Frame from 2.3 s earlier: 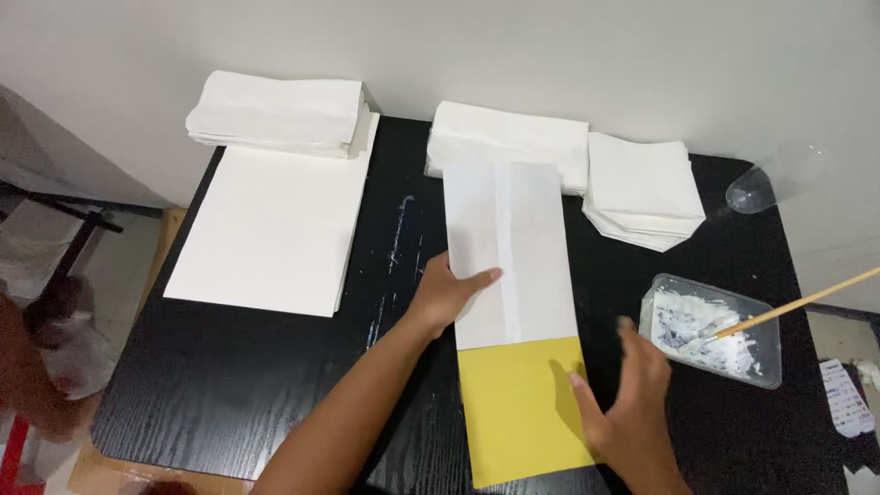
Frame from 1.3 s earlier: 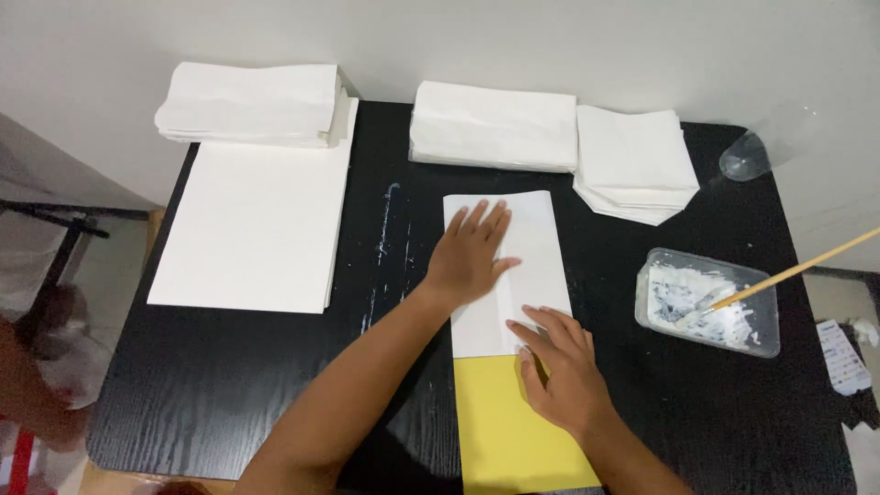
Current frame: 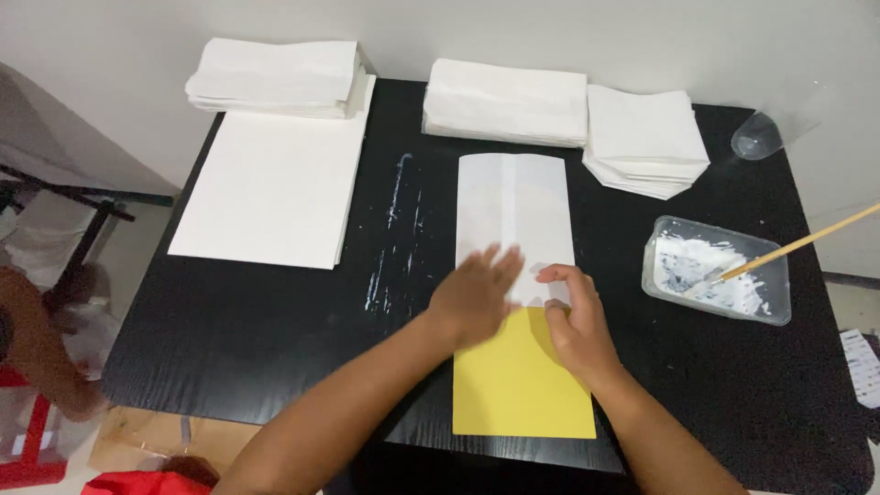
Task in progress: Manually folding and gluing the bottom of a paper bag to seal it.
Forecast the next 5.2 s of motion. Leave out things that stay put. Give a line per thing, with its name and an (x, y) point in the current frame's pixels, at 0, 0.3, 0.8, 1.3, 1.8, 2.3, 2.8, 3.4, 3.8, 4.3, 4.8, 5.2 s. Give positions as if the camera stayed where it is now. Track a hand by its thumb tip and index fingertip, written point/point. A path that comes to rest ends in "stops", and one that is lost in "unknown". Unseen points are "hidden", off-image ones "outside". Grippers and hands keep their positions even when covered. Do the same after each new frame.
white paper bag with yellow card insert: (517, 286) (517, 286) (519, 286) (518, 291) (519, 302) (515, 315) (507, 327) (515, 315) (512, 321) stops
left hand: (514, 304)/(521, 263) (513, 299)/(513, 297) (475, 226)/(441, 193) (472, 210)/(461, 193) (476, 201)/(455, 188) (458, 199)/(457, 205) (448, 201)/(449, 208) (469, 221)/(437, 183) (476, 237)/(472, 213) (476, 237)/(472, 215) (477, 234)/(477, 224) (487, 241)/(493, 218)
right hand: (555, 305)/(542, 280) (550, 291)/(549, 265) (537, 221)/(574, 199) (557, 211)/(567, 195) (554, 200)/(572, 189) (554, 207)/(550, 217) (558, 211)/(549, 217) (558, 219)/(595, 193) (543, 233)/(551, 215) (540, 235)/(554, 214) (535, 241)/(547, 225) (538, 240)/(538, 221)

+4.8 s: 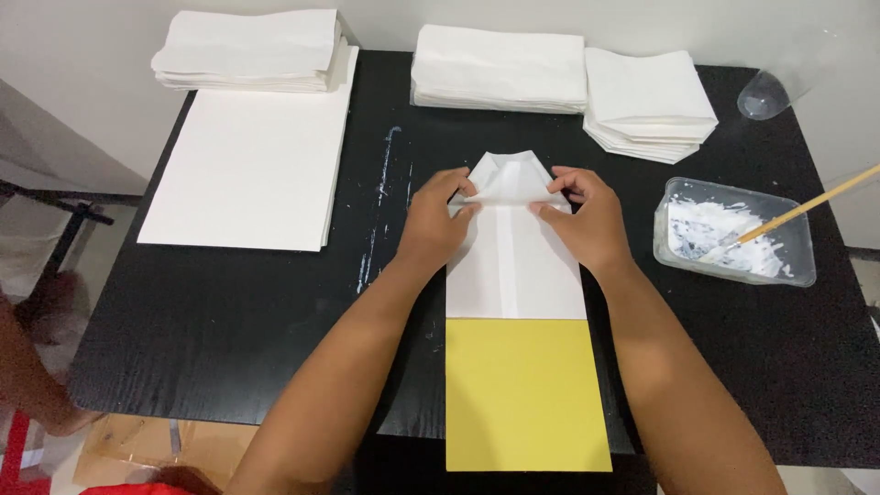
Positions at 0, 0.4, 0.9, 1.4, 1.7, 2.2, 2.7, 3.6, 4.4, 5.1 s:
left hand: (473, 204)/(473, 194) (484, 211)/(491, 187) (491, 216)/(502, 192) (487, 234)/(511, 213) (507, 244)/(515, 220) (511, 273)/(524, 249) (520, 293)/(520, 260) (531, 201)/(530, 168) (548, 246)/(545, 176) (545, 248)/(542, 185)
right hand: (536, 209)/(549, 192) (540, 208)/(538, 188) (536, 219)/(536, 205) (524, 240)/(515, 219) (518, 251)/(511, 219) (534, 228)/(513, 208) (514, 226)/(502, 209) (506, 249)/(511, 216) (526, 265)/(547, 212) (522, 292)/(533, 222)

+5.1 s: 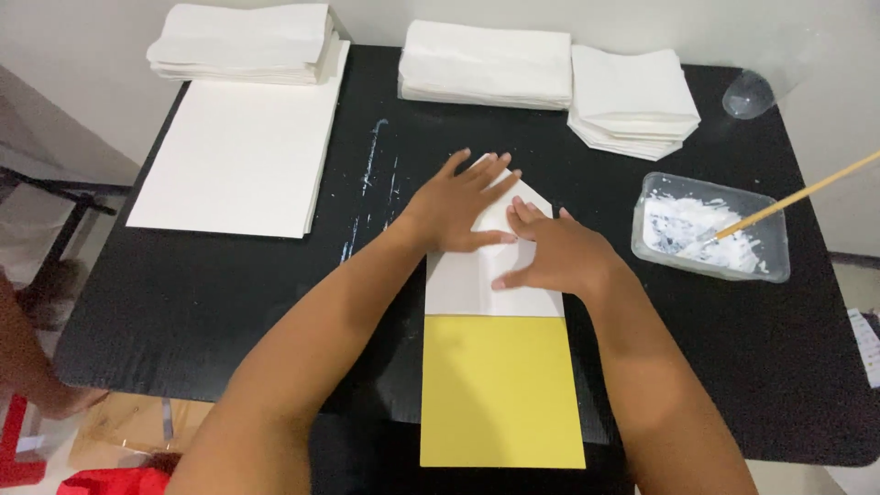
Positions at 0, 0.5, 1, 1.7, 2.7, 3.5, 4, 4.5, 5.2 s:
left hand: (518, 238)/(519, 177) (502, 290)/(506, 236) (485, 250)/(485, 196) (476, 260)/(465, 205) (512, 226)/(504, 164) (476, 277)/(485, 238) (475, 250)/(481, 243) (473, 239)/(465, 243) (471, 246)/(482, 239)
right hand: (495, 281)/(510, 213) (493, 220)/(510, 209) (503, 205)/(510, 205) (505, 206)/(509, 206) (500, 214)/(499, 222) (509, 258)/(503, 219) (502, 259)/(498, 215) (503, 248)/(499, 210) (496, 242)/(484, 211)

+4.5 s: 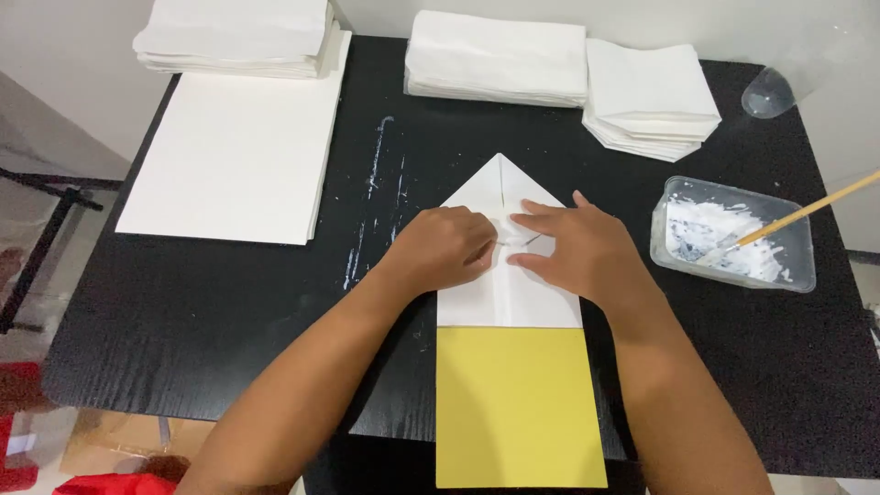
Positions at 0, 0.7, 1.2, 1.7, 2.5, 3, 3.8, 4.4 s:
white paper bag with yellow card insert: (509, 309) (511, 309) (510, 308) (510, 310) (511, 332) (491, 338) stops
left hand: (489, 247)/(480, 251) (486, 254)/(498, 246) (484, 256)/(495, 248) (490, 250)/(498, 241) (490, 256)/(495, 247) (494, 250)/(498, 231) (495, 251)/(505, 243) (497, 247)/(500, 234)
right hand: (522, 258)/(517, 217) (514, 251)/(501, 217) (505, 258)/(494, 215) (507, 253)/(497, 226) (508, 255)/(505, 252) (509, 236)/(508, 234) (527, 222)/(521, 220) (530, 260)/(543, 206)

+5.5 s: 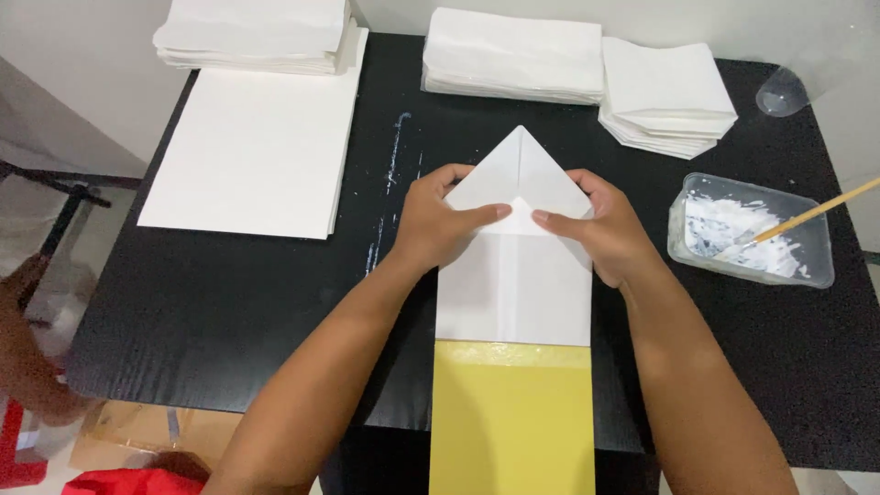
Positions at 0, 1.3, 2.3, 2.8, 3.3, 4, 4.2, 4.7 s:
white paper bag with yellow card insert: (513, 319) (524, 352) (528, 352) stops
left hand: (510, 208)/(485, 175) (503, 223)/(490, 211) (500, 208)/(506, 195) (489, 212)/(511, 191) (490, 233)/(510, 221) (512, 232)/(506, 206) (518, 240)/(510, 206) (519, 236)/(520, 189)
right hand: (532, 216)/(542, 189) (505, 256)/(507, 229) (515, 250)/(518, 226) (518, 245)/(522, 221) (519, 246)/(524, 219) (526, 220)/(527, 215) (526, 213)/(531, 218) (527, 210)/(533, 219)

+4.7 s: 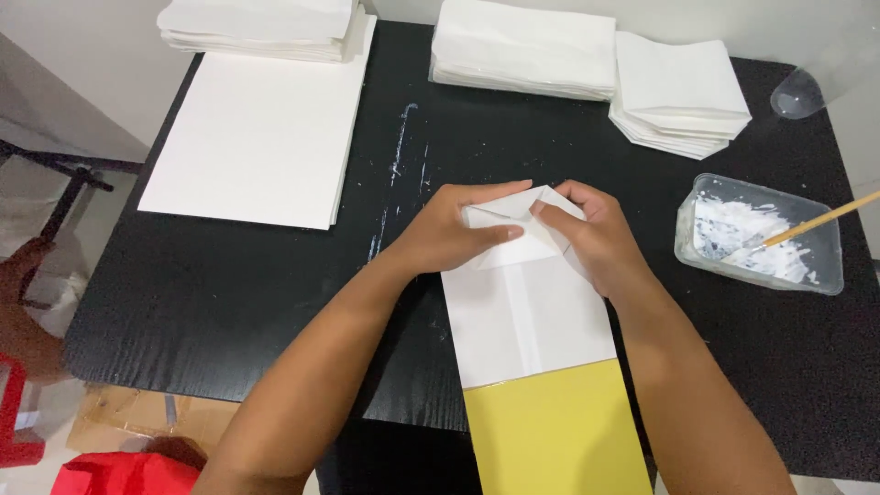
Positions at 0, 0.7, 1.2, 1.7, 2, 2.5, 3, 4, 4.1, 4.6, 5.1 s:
white paper bag with yellow card insert: (535, 348) (533, 348) (533, 353) (526, 351) (526, 347) (522, 344) (521, 339) (525, 334) stops
wooden-handled glue brush: (824, 219) (824, 219) (824, 219) (824, 219) (824, 219) (824, 219) (824, 219) (824, 219) (824, 219) (876, 196) outside
left hand: (525, 231)/(527, 182) (512, 223)/(527, 209) (514, 238)/(512, 159) (509, 235)/(511, 191) (507, 233)/(504, 216) (500, 198)/(495, 217) (510, 228)/(506, 202) (513, 219)/(489, 169) (526, 278)/(512, 196) (508, 274)/(516, 190) (509, 274)/(515, 198)
right hand: (534, 205)/(540, 214) (544, 191)/(540, 213) (529, 214)/(550, 229) (517, 225)/(536, 223) (520, 219)/(540, 218) (522, 215)/(541, 213) (534, 199)/(547, 208) (578, 187)/(596, 163) (571, 181)/(590, 154) outside outside

